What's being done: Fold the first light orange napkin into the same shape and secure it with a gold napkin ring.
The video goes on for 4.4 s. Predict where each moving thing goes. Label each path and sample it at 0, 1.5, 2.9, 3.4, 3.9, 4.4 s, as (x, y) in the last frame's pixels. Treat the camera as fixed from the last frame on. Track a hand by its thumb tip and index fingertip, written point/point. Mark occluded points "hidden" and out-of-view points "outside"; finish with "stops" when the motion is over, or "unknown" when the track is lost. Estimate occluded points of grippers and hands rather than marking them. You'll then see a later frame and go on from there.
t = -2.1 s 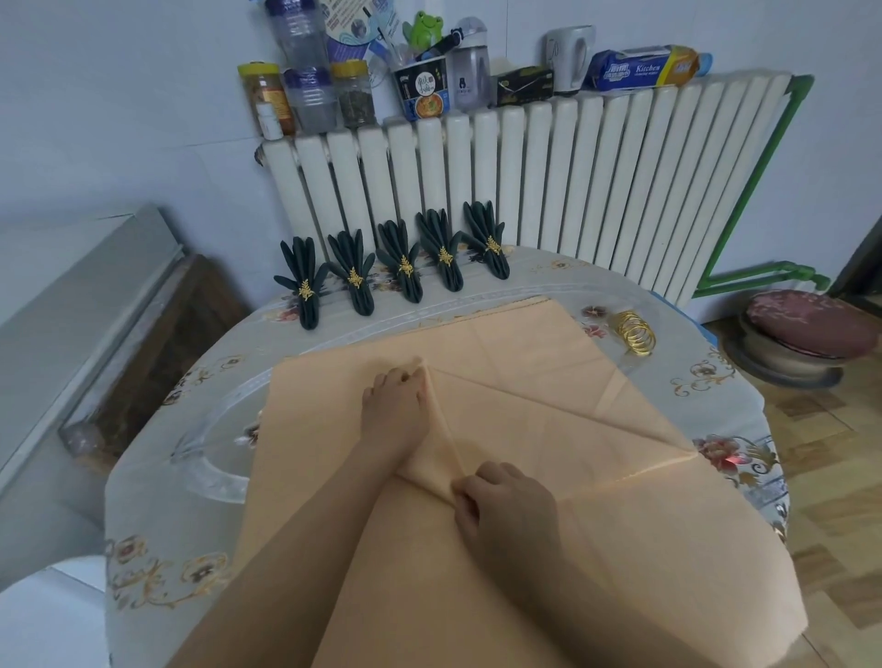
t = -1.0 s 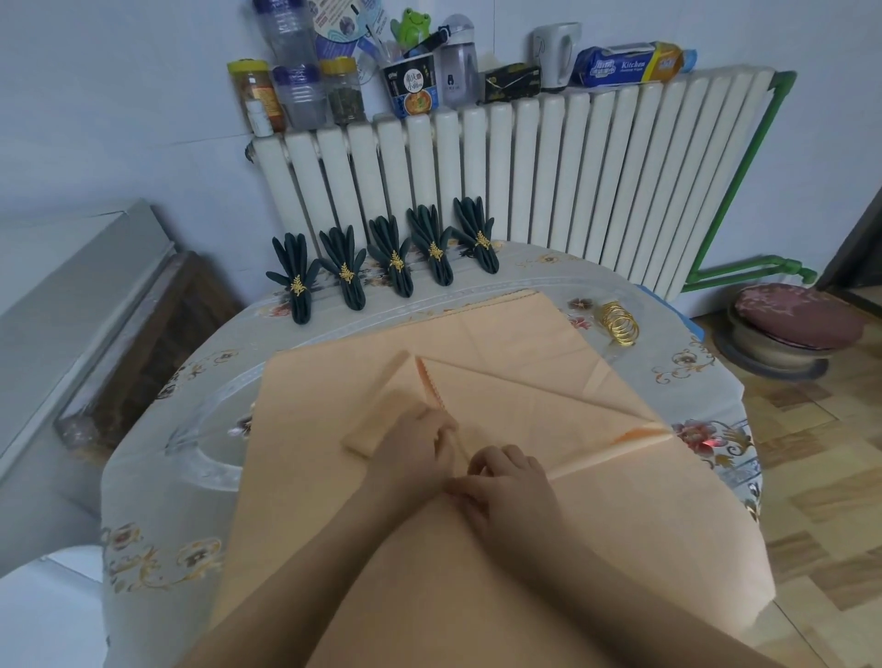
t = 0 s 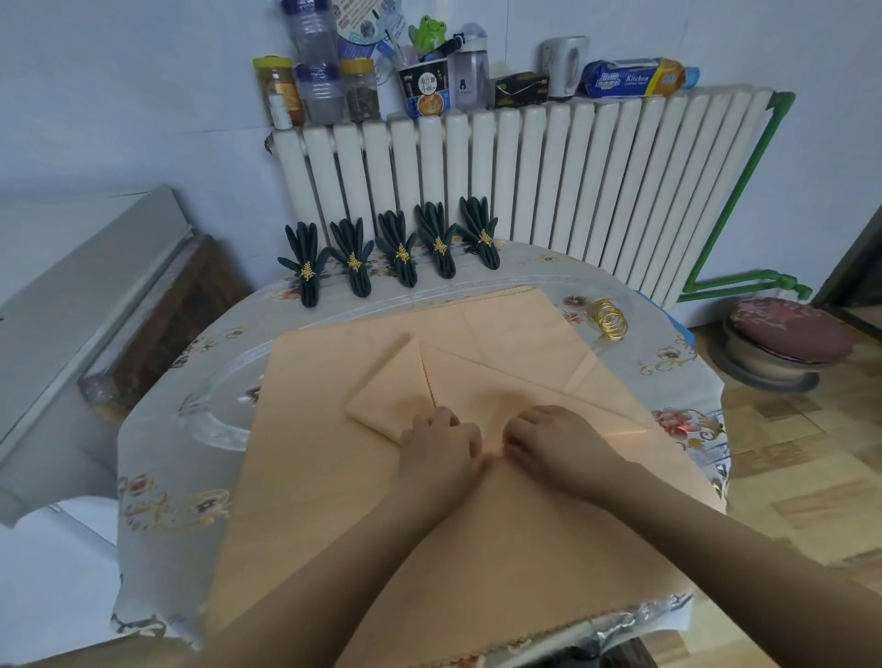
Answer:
light orange napkin: (478, 402) (425, 405) (428, 446) (408, 447) (405, 442) (407, 435)
left hand: (492, 446)/(477, 446) (449, 431)/(457, 415) (426, 464)/(427, 410) (391, 476)/(407, 459) (390, 505)/(395, 480) (394, 448)/(392, 465)
right hand: (511, 455)/(519, 456) (438, 356)/(446, 360) (473, 450)/(466, 440) (467, 478)/(474, 477) (459, 489)/(468, 477) (457, 447)/(464, 443)

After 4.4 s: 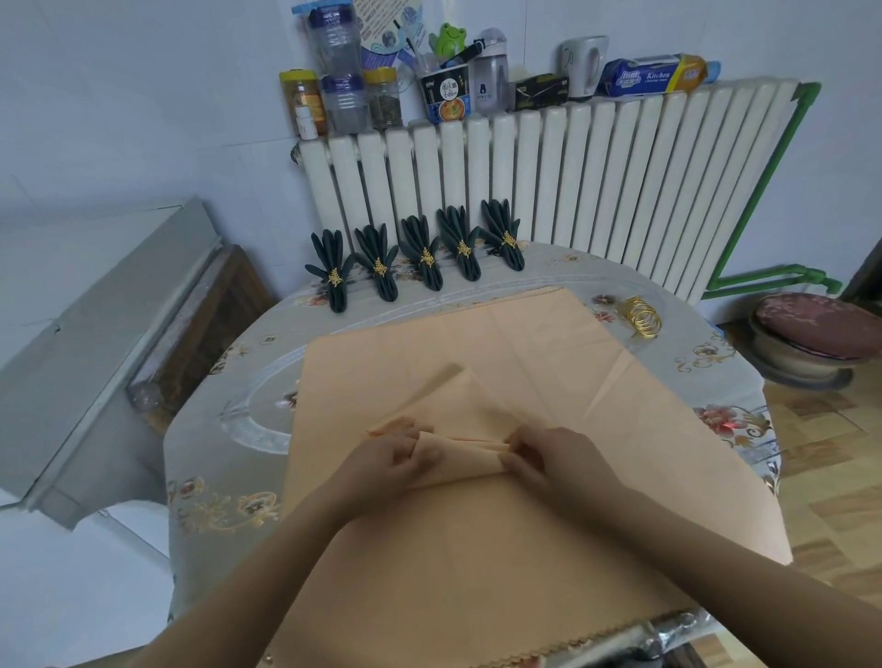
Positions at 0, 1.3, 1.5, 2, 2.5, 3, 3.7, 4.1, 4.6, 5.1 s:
light orange napkin: (449, 435) (465, 437) (470, 435) (473, 443) (465, 444) (457, 455) (463, 449) (472, 444) (454, 464) (443, 462)
left hand: (437, 449)/(434, 466) (498, 421)/(516, 404) (497, 419)/(499, 404) (478, 438)/(486, 430) (471, 442)/(489, 414) (473, 448)/(477, 439) (476, 450)/(476, 431) (473, 413)/(471, 409) (429, 468)/(416, 454) (437, 477)/(401, 449)
right hand: (500, 447)/(505, 443) (501, 435)/(492, 418) (504, 432)/(490, 414) (502, 461)/(513, 445) (518, 459)/(513, 454) (504, 444)/(514, 434) (503, 446)/(513, 430) (519, 434)/(521, 421) (514, 467)/(515, 457) (498, 451)/(499, 439)

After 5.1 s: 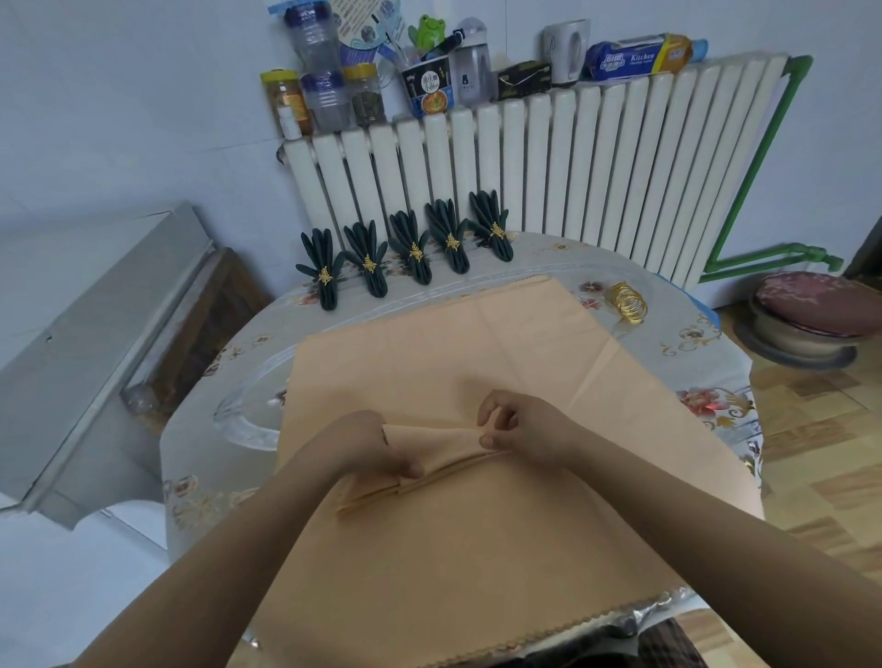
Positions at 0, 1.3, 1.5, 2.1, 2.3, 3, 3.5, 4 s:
light orange napkin: (427, 452) (453, 401) (481, 359) (539, 291) (545, 285) (512, 340) (456, 393) (446, 432)
gold napkin ring: hidden hidden hidden (641, 283) (638, 282) (604, 330) (489, 402) (462, 445)
left hand: (422, 467)/(388, 441) (456, 412)/(443, 409) (496, 374)/(480, 373) (528, 324)/(515, 325) (535, 318)/(518, 327) (500, 357)/(491, 350) (478, 410)/(478, 408) (447, 435)/(461, 401)
right hand: (480, 439)/(481, 427) (493, 421)/(494, 417) (523, 385)/(520, 379) (616, 314)/(648, 293) (618, 311)/(646, 295) (564, 371)/(573, 345) (475, 435)/(478, 399) (440, 455)/(473, 439)

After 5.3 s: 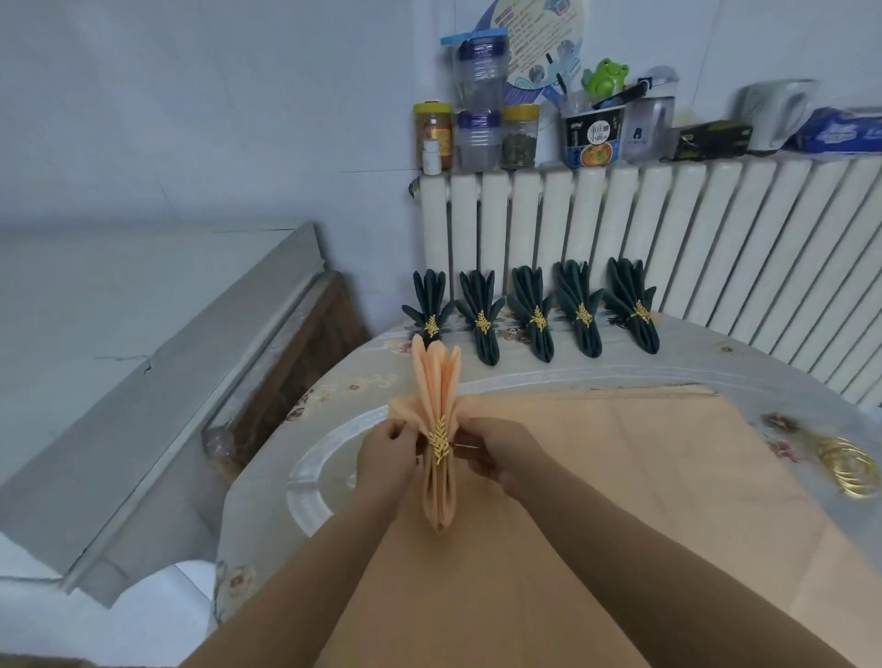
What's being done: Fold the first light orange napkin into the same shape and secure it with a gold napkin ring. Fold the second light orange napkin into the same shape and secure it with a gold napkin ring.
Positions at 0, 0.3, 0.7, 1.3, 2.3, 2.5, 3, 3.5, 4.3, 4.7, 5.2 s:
light orange napkin: (438, 424) (398, 372) (382, 352) (382, 342) (381, 350) stops
gold napkin ring: (440, 439) (398, 385) (382, 360) stops
light orange napkin: (606, 523) (606, 523) (606, 523) (606, 523) (606, 523) (606, 523) (557, 518) (559, 519) (555, 584) (529, 535) (528, 565)
left hand: (411, 420)/(425, 435) (372, 369)/(382, 381) (361, 340)/(366, 360) (387, 358)/(381, 351) outside outside outside outside (538, 608)/(500, 621) (489, 455)/(485, 459) (477, 444)/(479, 445)
right hand: (457, 418)/(452, 430) (417, 364)/(408, 371) (398, 343)/(395, 350) (426, 363)/(427, 366) outside outside outside outside (710, 620)/(780, 656) (619, 452)/(626, 459) (592, 443)/(599, 444)

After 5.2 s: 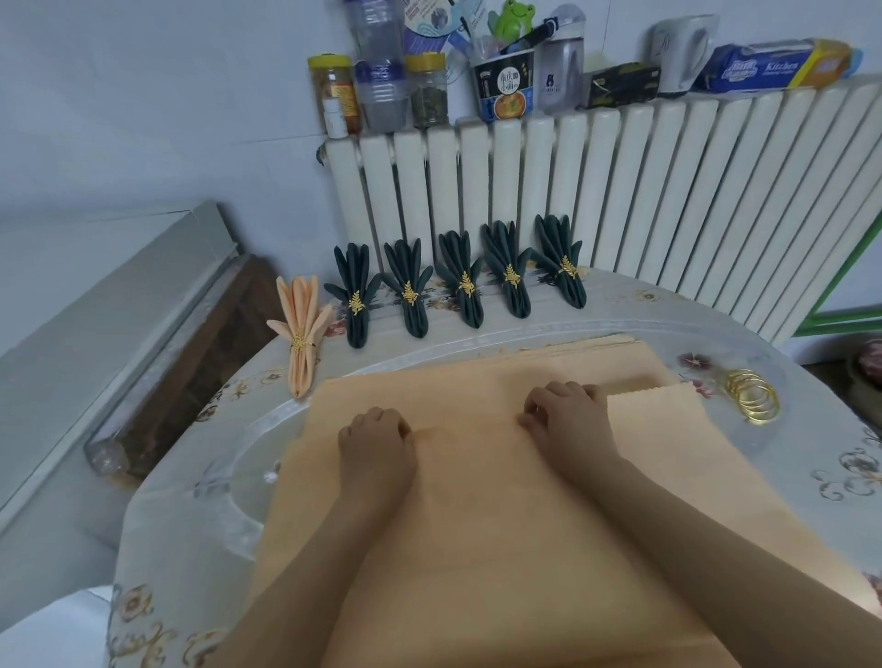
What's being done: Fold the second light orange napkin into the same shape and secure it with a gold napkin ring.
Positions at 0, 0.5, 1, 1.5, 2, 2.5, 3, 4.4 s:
light orange napkin: (489, 530) (488, 523) (514, 501) (492, 463) (494, 463) (495, 453) (513, 454) (522, 453)
left hand: (403, 423)/(406, 424) (397, 420)/(409, 419) (526, 502)/(510, 449) (526, 601)/(509, 513) (521, 588)/(511, 515) (514, 584)/(508, 514) (360, 564)/(367, 533) (469, 605)/(471, 613)
right hand: (520, 407)/(528, 407) (522, 405)/(529, 407) (536, 401)/(529, 397) (527, 575)/(520, 557) (687, 557)/(685, 486) (534, 601)/(523, 559) (469, 601)/(463, 546) (478, 576)/(455, 576)

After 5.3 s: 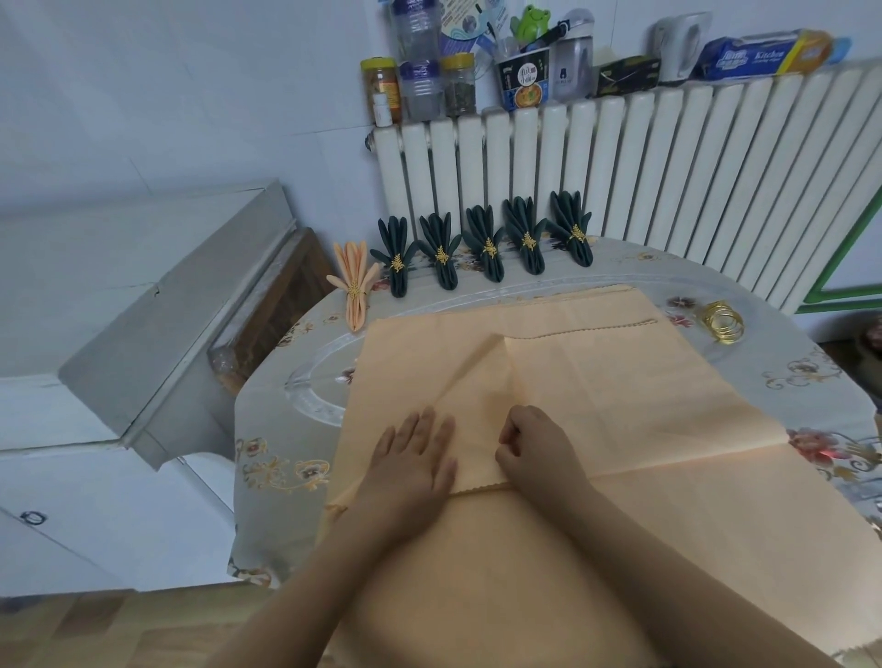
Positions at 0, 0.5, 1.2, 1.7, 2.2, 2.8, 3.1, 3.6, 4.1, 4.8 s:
light orange napkin: (544, 402) (536, 405) (526, 416) (526, 413) (531, 413) (532, 417) (537, 418) (540, 419) (538, 416) (535, 410)
left hand: (451, 452)/(450, 408) (501, 403)/(492, 370) (502, 372)/(495, 344) (501, 370)/(492, 341) (505, 375)/(501, 350) (532, 385)/(535, 356) (540, 395)/(538, 362) (542, 393)/(537, 365) (490, 496)/(490, 479) (468, 416)/(471, 404)
right hand: (507, 450)/(507, 445) (522, 472)/(527, 473) (590, 342)/(583, 328) (627, 321)/(631, 327) (575, 400)/(573, 401) (556, 452)/(552, 454) (563, 447)/(556, 449) (553, 489)/(536, 472) (540, 479)/(555, 483) (528, 467)/(550, 479)

